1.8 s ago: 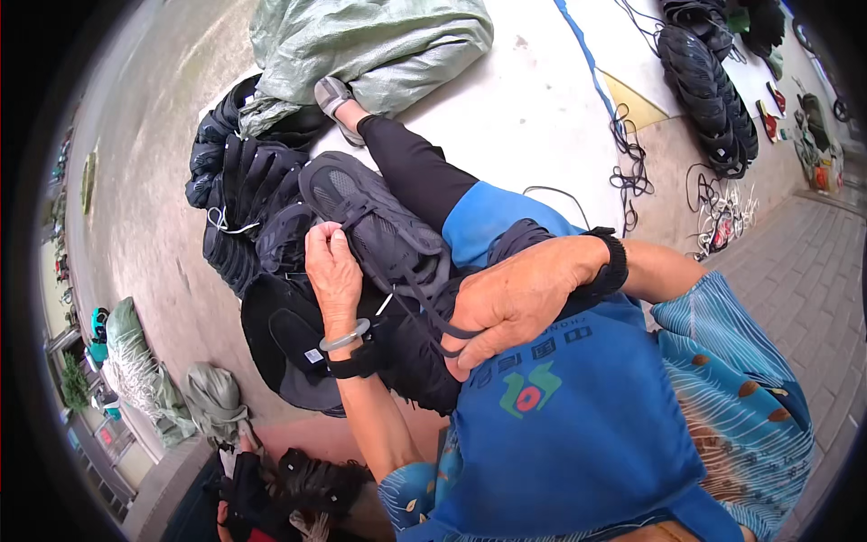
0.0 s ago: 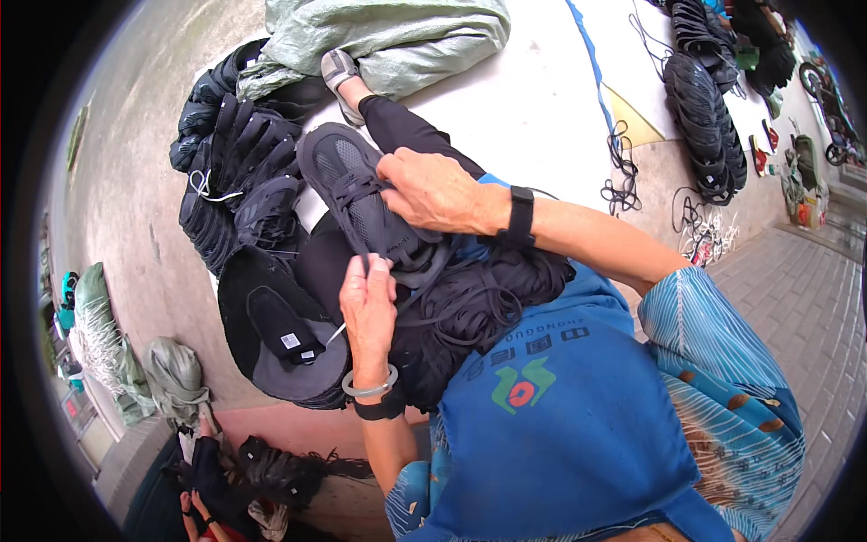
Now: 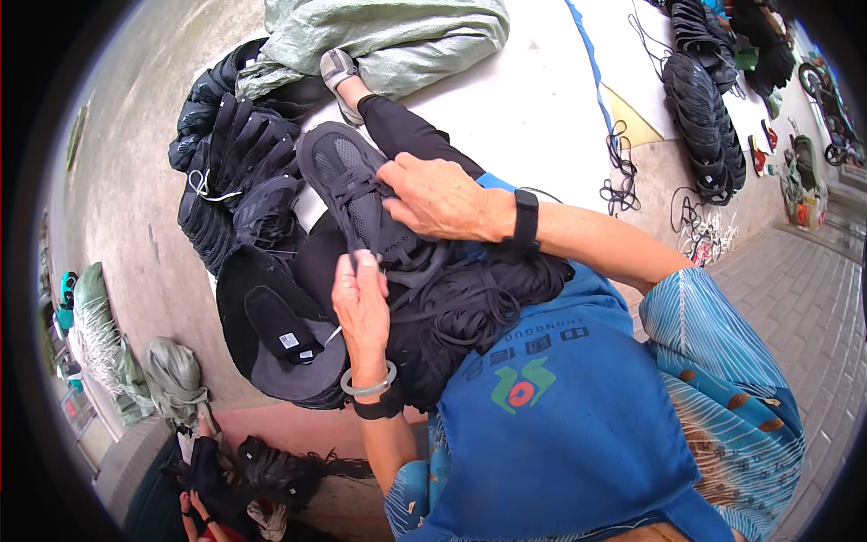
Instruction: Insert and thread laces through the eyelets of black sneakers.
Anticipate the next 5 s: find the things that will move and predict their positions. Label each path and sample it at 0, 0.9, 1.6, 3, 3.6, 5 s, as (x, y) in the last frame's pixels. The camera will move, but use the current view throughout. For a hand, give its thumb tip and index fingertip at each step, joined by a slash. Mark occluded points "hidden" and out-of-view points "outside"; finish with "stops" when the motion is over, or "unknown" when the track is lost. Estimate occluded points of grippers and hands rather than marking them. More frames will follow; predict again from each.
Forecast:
dark flat shoelace: (366, 221) (353, 209) (365, 222) (362, 194) (361, 201) (369, 204)
left hand: (367, 252)/(373, 256) (347, 241)/(332, 212) (393, 245)/(393, 260) (339, 204)/(329, 208) (336, 206)/(329, 199) (349, 194)/(341, 199)
right hand: (395, 204)/(394, 181) (407, 216)/(364, 190) (401, 220)/(357, 195) (379, 237)/(394, 247) (378, 238)/(395, 248) (400, 222)/(400, 238)

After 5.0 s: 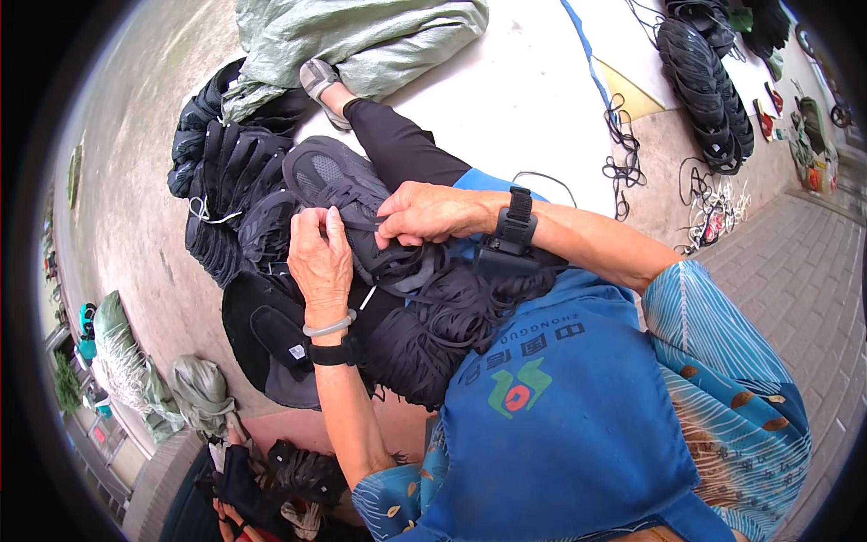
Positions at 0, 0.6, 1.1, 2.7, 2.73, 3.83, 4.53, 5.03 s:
dark flat shoelace: (352, 220) (342, 222) (361, 225) (361, 203) (361, 204) (360, 205) (350, 204) (348, 203)
left hand: (332, 212)/(326, 217) (362, 251)/(371, 254) (412, 285)/(429, 300) (318, 270)/(323, 260) (317, 265)/(322, 257) (326, 259)/(328, 256) (317, 253)/(320, 252) (316, 237)/(316, 237)
right hand: (383, 234)/(386, 249) (394, 304)/(395, 288) (363, 237)/(359, 255) (451, 226)/(445, 222) (448, 206)/(443, 202) (432, 203)/(434, 195) (393, 192)/(398, 190) (384, 191)/(392, 191)

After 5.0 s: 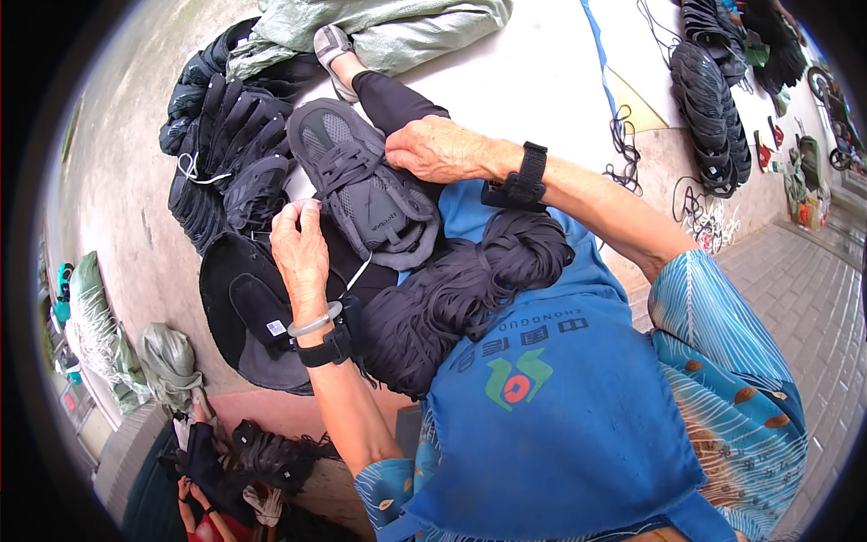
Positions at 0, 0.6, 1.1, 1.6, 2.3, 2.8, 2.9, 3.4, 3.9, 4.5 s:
dark gray mesh sneaker upper: (362, 180) (360, 181) (359, 183) (358, 181) (361, 183) (360, 181) (357, 183) (356, 189) (349, 199) (355, 188)
dark flat shoelace: (352, 169) (349, 170) (348, 172) (350, 169) (349, 167) (345, 165) (343, 168) (349, 183) (358, 212) (425, 327)
left hand: (312, 202)/(311, 203) (325, 196)/(312, 200) (328, 195)/(319, 199) (338, 209)/(323, 197) (339, 205)/(334, 188) (338, 193)/(333, 187) (339, 194)/(334, 189) (332, 243)/(322, 243) (512, 351)/(495, 348) (396, 207)/(429, 221)
right hand: (393, 160)/(401, 162) (384, 165)/(391, 163) (376, 162)/(381, 154) (396, 182)/(400, 168) (392, 187)/(383, 172) (383, 178)/(385, 171) (384, 180)/(386, 173) (388, 214)/(390, 211) (431, 302)/(405, 294) (608, 429)/(553, 413)

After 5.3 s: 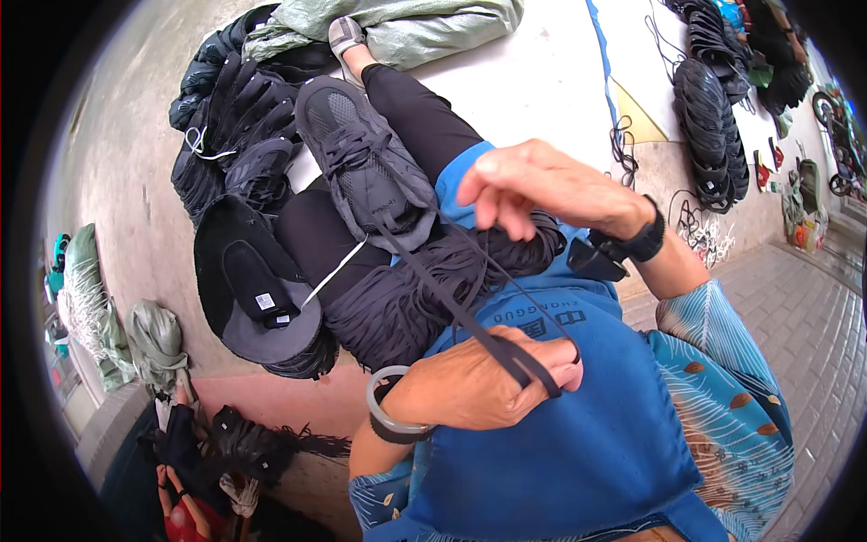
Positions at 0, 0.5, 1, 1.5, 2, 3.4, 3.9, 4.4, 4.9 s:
dark flat shoelace: (427, 278) (390, 180) (384, 177) (371, 168) (363, 169) (354, 190) (353, 197) stops
left hand: (566, 380)/(558, 380) (361, 208)/(356, 205) (329, 173)/(324, 170) (343, 185)/(328, 190) (333, 185)/(318, 191) (383, 243)/(384, 258) (387, 259)/(387, 277) (398, 260)/(402, 283) (422, 268)/(422, 287)
right hand: (473, 174)/(468, 217) (427, 228)/(425, 242) (426, 233)/(426, 249) (431, 224)/(442, 218) (418, 228)/(436, 216) (367, 160)/(368, 149) (389, 182)/(384, 153) (393, 174)/(363, 147) (399, 182)/(361, 161)

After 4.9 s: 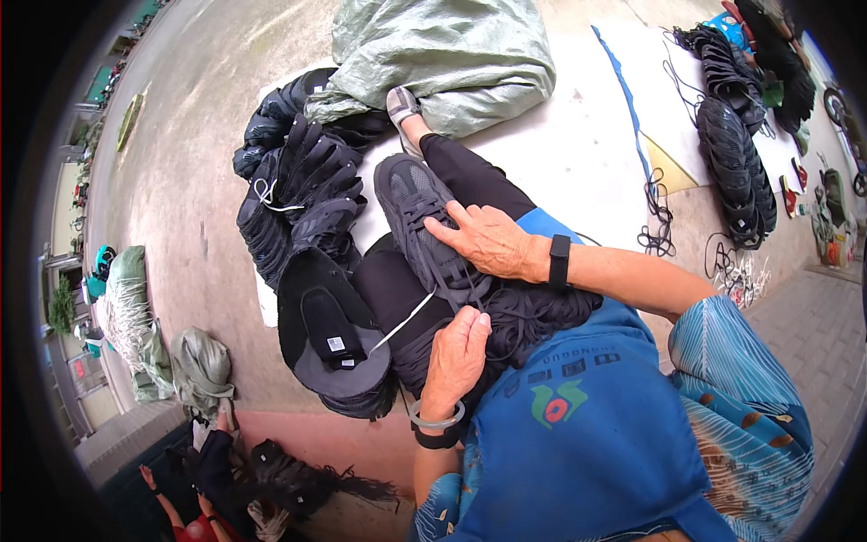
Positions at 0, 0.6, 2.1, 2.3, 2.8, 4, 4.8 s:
dark flat shoelace: (427, 257) (461, 240) (447, 219) (437, 218) (437, 219) (438, 217) (446, 217)
left hand: (486, 316)/(484, 333) (527, 306)/(528, 333) (383, 254)/(372, 235) (400, 256)/(388, 247) (401, 262)/(395, 264) (357, 269)/(348, 251) (420, 228)/(412, 223)
right hand: (463, 243)/(431, 223) (455, 258)/(449, 278) (504, 188)/(496, 188) (473, 222)/(466, 216) (486, 219)/(481, 215) (507, 260)/(504, 246) (517, 249)/(513, 238)

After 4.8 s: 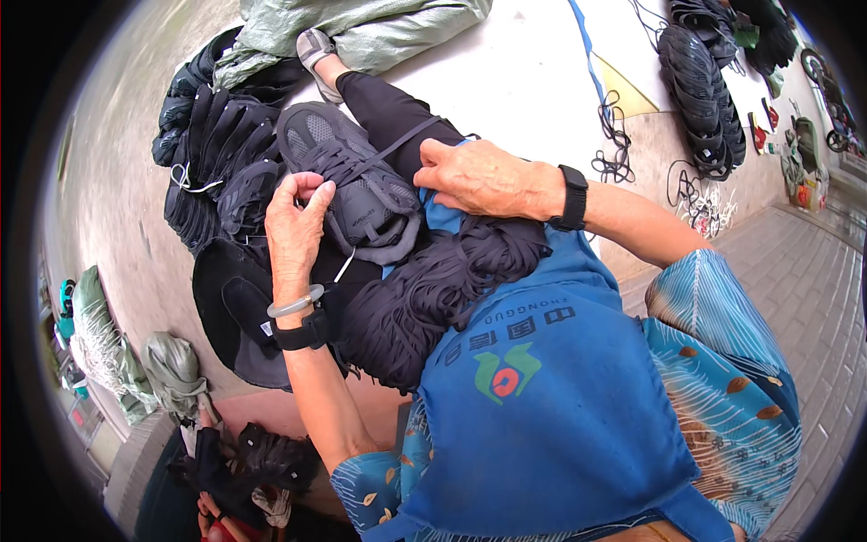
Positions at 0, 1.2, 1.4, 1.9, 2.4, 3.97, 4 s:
dark flat shoelace: (356, 169) (341, 177) stops
left hand: (330, 188)/(321, 183) (314, 214)/(312, 213) (312, 217)/(313, 215) (297, 240)/(290, 223) (320, 241)/(334, 243) (307, 208)/(313, 213) (308, 209)/(313, 214)
right hand: (445, 195)/(439, 182) (384, 174)/(385, 172) (387, 150)/(392, 148) (382, 168)/(385, 163) (374, 175)/(375, 165) (380, 185)/(379, 169) (378, 183)/(376, 167)

